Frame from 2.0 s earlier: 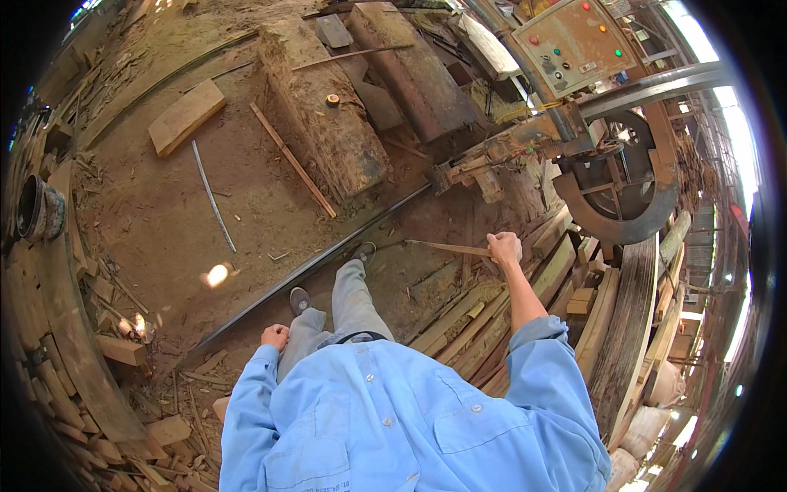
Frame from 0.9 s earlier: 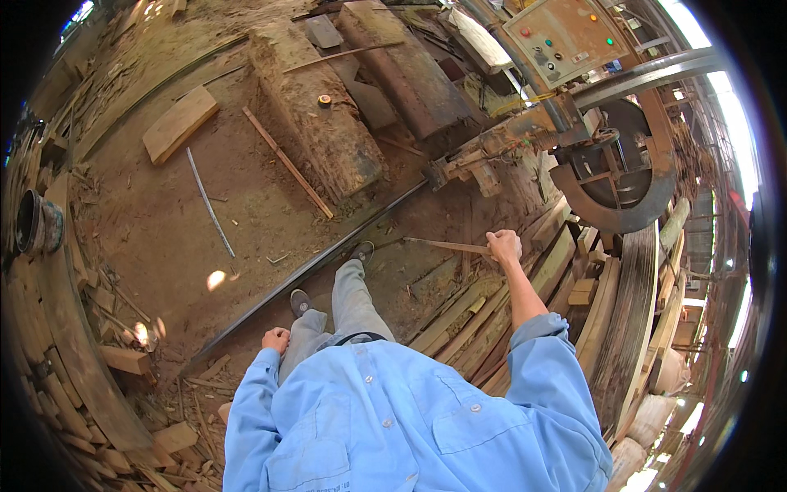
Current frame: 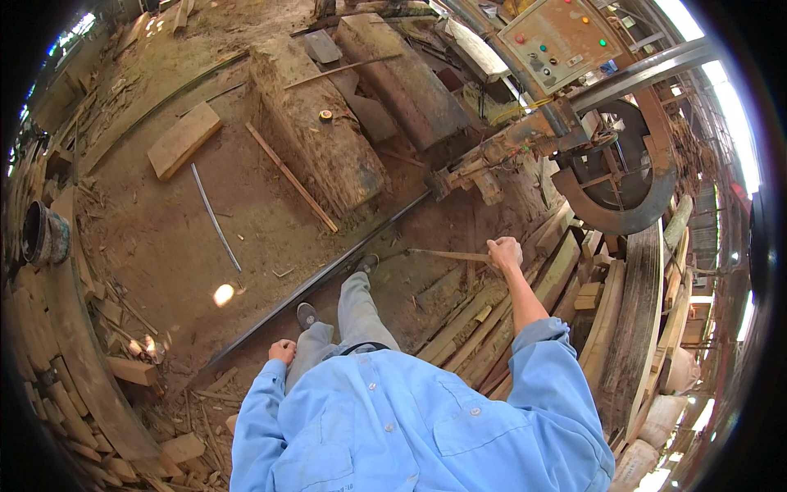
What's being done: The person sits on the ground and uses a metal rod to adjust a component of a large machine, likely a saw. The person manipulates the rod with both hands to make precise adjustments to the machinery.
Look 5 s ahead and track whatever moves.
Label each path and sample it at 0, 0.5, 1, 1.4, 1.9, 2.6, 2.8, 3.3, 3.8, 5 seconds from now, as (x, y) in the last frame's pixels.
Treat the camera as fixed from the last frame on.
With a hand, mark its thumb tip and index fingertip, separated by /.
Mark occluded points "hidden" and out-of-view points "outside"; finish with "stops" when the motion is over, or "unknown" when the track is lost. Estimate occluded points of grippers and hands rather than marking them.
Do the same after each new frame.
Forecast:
long thin wooden stick: (457, 256) (460, 257) (461, 258) (468, 265) (470, 272) (480, 275) (475, 271) (472, 160) (432, 124) (455, 124)
left hand: (293, 342)/(294, 345) (292, 343)/(293, 346) (288, 340)/(289, 343) (282, 336)/(282, 336) (280, 293)/(280, 296) (329, 190)/(327, 194) (324, 192)/(318, 194) (352, 164)/(335, 161) (358, 169)/(355, 157) (418, 102)/(427, 101)
right hand: (490, 241)/(494, 250) (493, 244)/(495, 254) (491, 249)/(494, 255) (496, 261)/(499, 265) (503, 281)/(504, 287) (507, 310)/(509, 310) (501, 302)/(506, 309) (502, 222)/(500, 230) (449, 167)/(453, 174) (458, 157)/(461, 161)

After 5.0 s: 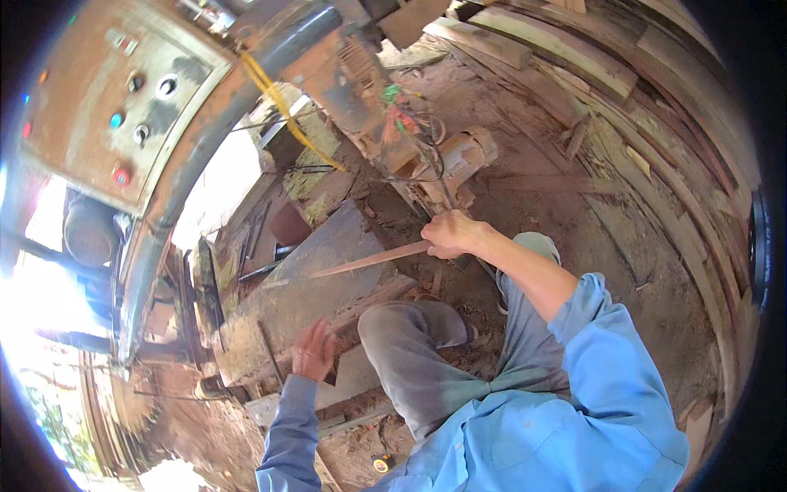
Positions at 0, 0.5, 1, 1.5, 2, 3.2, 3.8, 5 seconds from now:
long thin wooden stick: (363, 262) (358, 262) (341, 267) stops
left hand: (331, 339)/(325, 322) (398, 206)/(397, 202) (422, 230)/(410, 227) (425, 242)/(414, 247) (422, 251)/(410, 245) (425, 250)/(414, 242) (424, 251)/(415, 242) (413, 254)/(421, 252)
right hand: (434, 250)/(441, 240) (445, 248)/(450, 242) (439, 253)/(447, 241) (435, 272)/(439, 259) (434, 272)/(436, 270) stops

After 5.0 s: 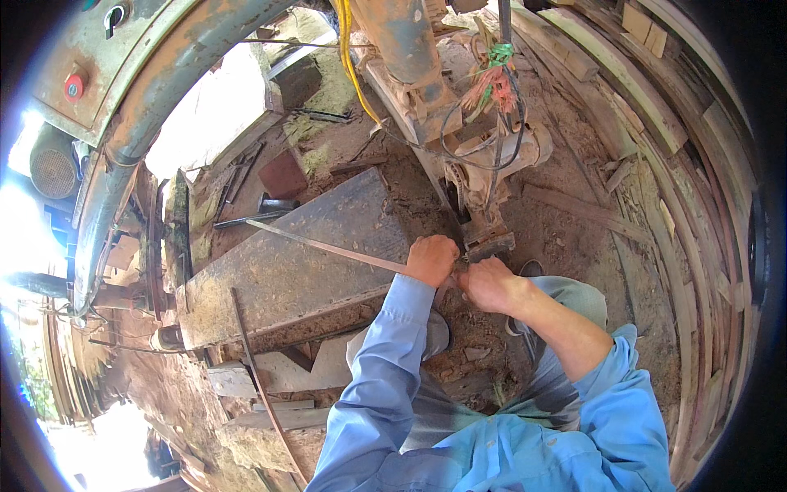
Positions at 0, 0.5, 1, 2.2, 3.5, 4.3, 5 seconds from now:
left hand: (445, 257)/(452, 255) (446, 263)/(454, 255) (448, 265)/(456, 253) (458, 260)/(453, 249) (469, 256)/(462, 248) (458, 258)/(454, 243) (458, 255)/(456, 254)

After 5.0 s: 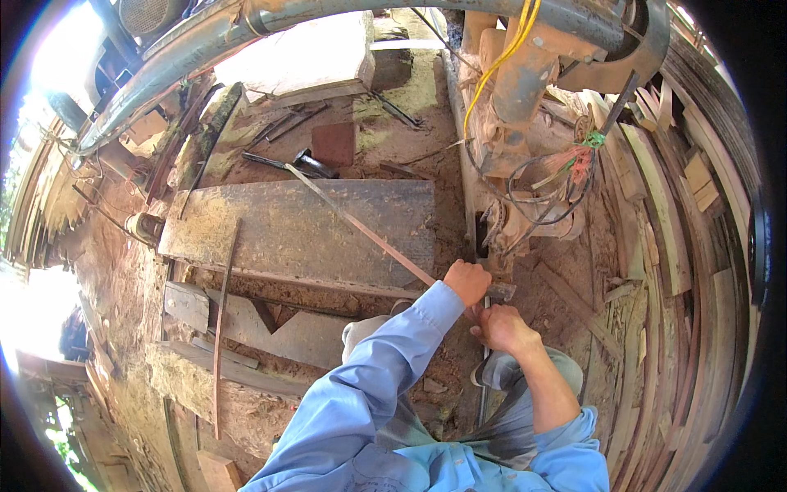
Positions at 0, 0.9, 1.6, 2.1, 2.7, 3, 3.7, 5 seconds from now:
left hand: (476, 289)/(473, 287) (475, 291)/(473, 289) (475, 294)/(476, 292) (477, 296)/(474, 291) (473, 294)/(472, 292) (469, 297)/(468, 295) (468, 298)/(469, 295) (473, 304)/(472, 294)
right hand: (476, 332)/(484, 318) (472, 335)/(483, 324) (474, 333)/(483, 327) (471, 334)/(484, 329) (471, 334)/(479, 328) (471, 333)/(478, 331) stops

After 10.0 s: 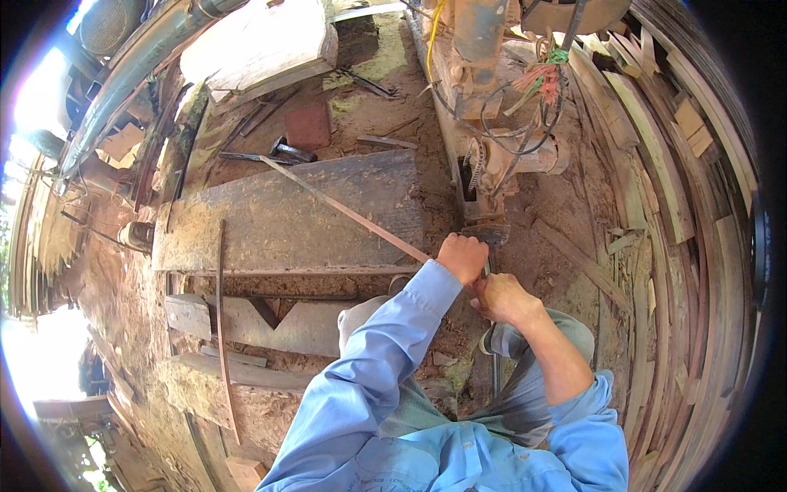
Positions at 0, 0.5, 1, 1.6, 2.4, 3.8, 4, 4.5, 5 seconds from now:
left hand: (479, 265)/(475, 255) (479, 266)/(476, 254) (486, 260)/(487, 217) (480, 268)/(478, 244) stops

